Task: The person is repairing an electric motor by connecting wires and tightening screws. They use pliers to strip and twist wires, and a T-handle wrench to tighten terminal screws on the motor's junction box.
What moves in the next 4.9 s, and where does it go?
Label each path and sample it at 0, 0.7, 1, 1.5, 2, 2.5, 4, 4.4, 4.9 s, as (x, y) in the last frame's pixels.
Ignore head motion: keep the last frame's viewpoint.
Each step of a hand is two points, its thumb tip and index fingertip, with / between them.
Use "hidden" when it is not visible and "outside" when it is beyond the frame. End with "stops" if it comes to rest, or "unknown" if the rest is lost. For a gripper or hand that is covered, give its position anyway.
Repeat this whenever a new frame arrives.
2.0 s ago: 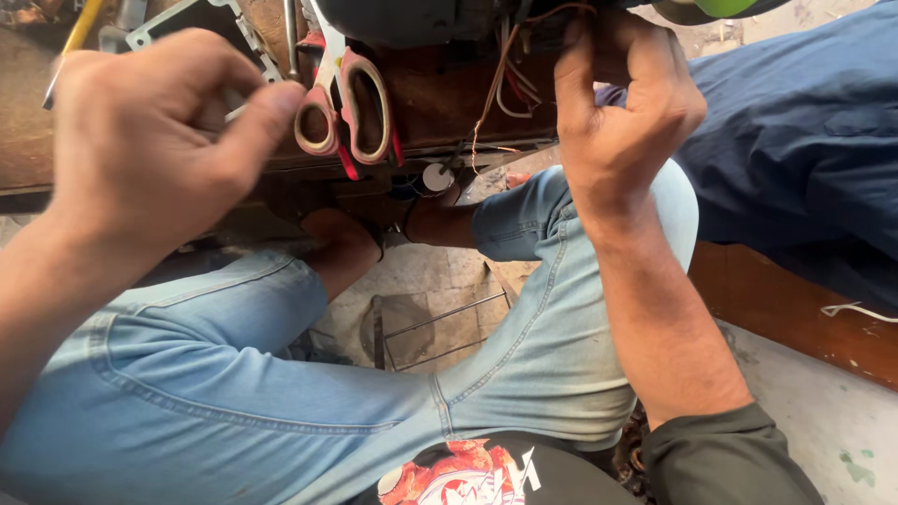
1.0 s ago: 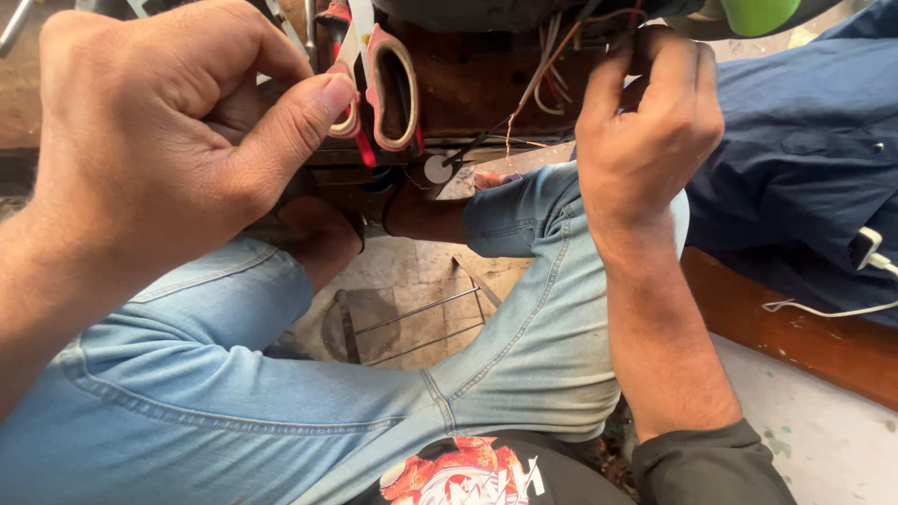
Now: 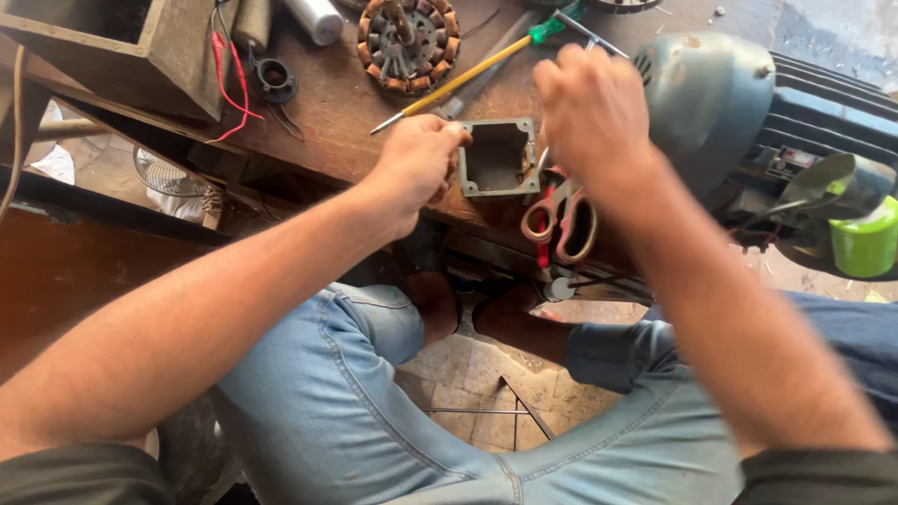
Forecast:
metal T-handle socket wrench: (575, 70) (554, 111) (608, 200) (724, 391) (734, 387) (740, 382) (736, 390) (735, 397) (729, 385)
grey square junction box: (498, 157) (492, 161) (479, 154) (460, 170) stops
left hand: (462, 124)/(471, 142) (482, 213)/(468, 201) (498, 203)/(477, 192) (739, 375)/(722, 364) (742, 366)/(737, 384) (748, 364)/(730, 381) (767, 362)/(743, 389) (765, 357)/(742, 387) (756, 354)/(732, 380)
right hand: (551, 91)/(548, 89) (563, 79)/(565, 74) unknown

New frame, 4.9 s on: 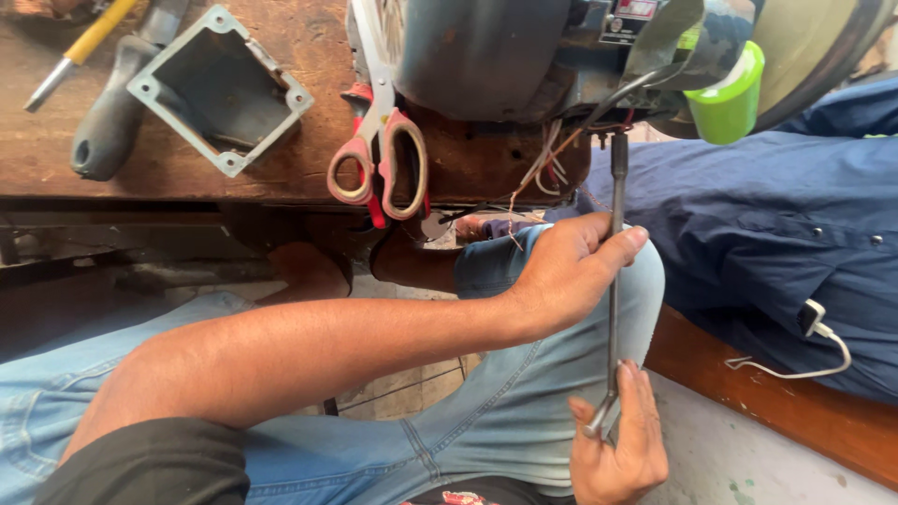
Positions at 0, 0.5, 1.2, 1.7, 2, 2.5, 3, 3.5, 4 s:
metal T-handle socket wrench: (616, 278) (626, 275) (423, 262) (342, 71) (374, 93) (380, 61) stops
left hand: (639, 233)/(620, 263) (651, 232)/(628, 266) (378, 202)/(363, 223) (184, 159)/(227, 137) (224, 164)/(262, 185) (522, 261)/(526, 213) (511, 275)/(488, 194) (536, 210)/(524, 195) (481, 226)/(491, 199)
right hand: (571, 389)/(631, 367) (683, 397)/(619, 375) (436, 364)/(443, 308) (340, 166)/(349, 109) (368, 234)/(363, 162) (593, 211)/(610, 197) (637, 189)/(671, 181) (539, 223)/(551, 208) (546, 244)/(554, 224)

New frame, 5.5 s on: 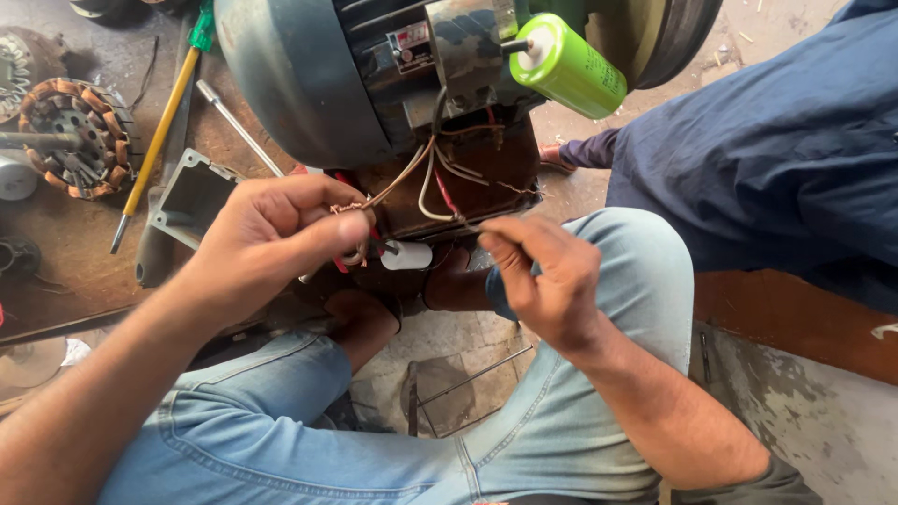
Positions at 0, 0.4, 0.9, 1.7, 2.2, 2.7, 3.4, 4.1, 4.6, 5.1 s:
motor lead wires with twisted copper end: (368, 205) (380, 193) (388, 184) (416, 193) (417, 208) (451, 201) (432, 208) (352, 139) (360, 156) (378, 166)
left hand: (358, 232)/(373, 218) (372, 197)/(373, 197) (360, 181)/(385, 199) (379, 243)/(389, 225) (381, 224)/(393, 208) (272, 168)/(294, 159) (416, 260)/(426, 193) (351, 141)/(368, 126) (367, 164)/(385, 146) (377, 175)/(394, 155)
right hand: (487, 234)/(493, 223) (470, 239)/(478, 215) (402, 255)/(422, 207) (388, 286)/(415, 228) (409, 265)/(407, 249) (446, 224)/(456, 216) (441, 237)/(447, 226) (490, 189)/(501, 167) (405, 232)/(407, 210) (486, 238)/(487, 207)

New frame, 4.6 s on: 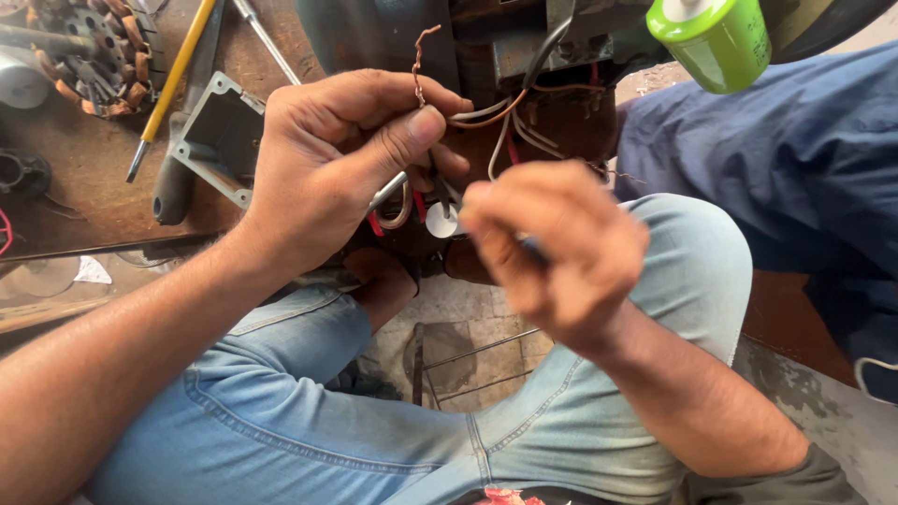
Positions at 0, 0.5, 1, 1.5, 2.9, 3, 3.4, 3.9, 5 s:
motor lead wires with twisted copper end: (424, 109) (443, 125) (534, 157) (538, 200) (513, 197) (506, 201) (497, 163) (494, 119) (460, 108)
left hand: (433, 120)/(455, 100) (444, 135)/(467, 114) (505, 181)/(523, 153) (507, 212)/(520, 172) (491, 208)/(499, 192) (481, 208)/(499, 192) (483, 174)/(501, 161) (479, 142)/(498, 133) (465, 122)/(494, 115)
right hand: (466, 207)/(477, 182) (561, 228)/(574, 191) (521, 199)/(610, 144) (532, 202)/(559, 207) (612, 180)/(645, 147) (573, 178)/(602, 148) (521, 219)/(546, 180) (474, 201)/(479, 176) (483, 248)/(482, 236)

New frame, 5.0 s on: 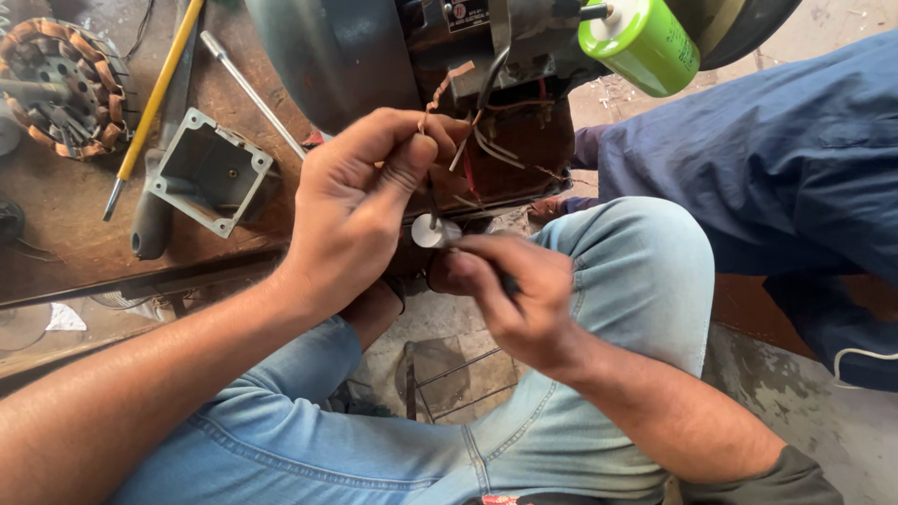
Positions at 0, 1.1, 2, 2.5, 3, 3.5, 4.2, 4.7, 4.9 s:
motor lead wires with twisted copper end: (424, 126) (499, 174) (485, 143) (485, 125) (485, 124) (488, 124) stops
left hand: (430, 139)/(456, 131) (458, 193)/(483, 171) (435, 184)/(468, 144) (442, 159)/(466, 122) (442, 155)/(462, 124) (439, 162)/(455, 135) (445, 162)/(454, 136) (449, 158)/(458, 131) (450, 157)/(453, 131)
right hand: (459, 256)/(457, 246) (569, 177)/(571, 149) (517, 137)/(529, 128) (525, 126)/(536, 118) (522, 130)/(536, 131) (512, 130)/(520, 133) (512, 132)/(518, 134) (503, 157)/(508, 126) (511, 154)/(512, 129)

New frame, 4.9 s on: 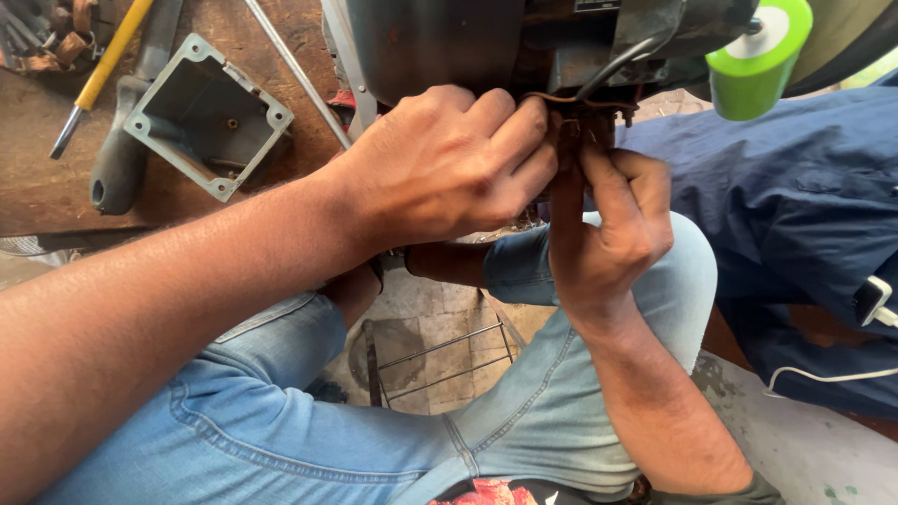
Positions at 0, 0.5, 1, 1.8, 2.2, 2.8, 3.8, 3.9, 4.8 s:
motor lead wires with twisted copper end: (563, 119) (564, 118) (564, 116) (563, 112) (569, 120) (582, 124) (574, 131) stops
left hand: (519, 156)/(529, 129) (523, 156)/(516, 141) (520, 155)/(530, 107) (524, 139)/(519, 112) (520, 150)/(520, 115) (539, 158)/(572, 113) (522, 159)/(563, 124) (522, 160)/(555, 128) (520, 157)/(548, 126)
right hand: (570, 160)/(583, 135) (557, 161)/(565, 135) (542, 156)/(546, 151) (587, 118)/(596, 117) (596, 126)/(595, 153) (597, 137)/(611, 125) (573, 156)/(587, 152) (573, 150)/(587, 148) (575, 151)/(593, 151)

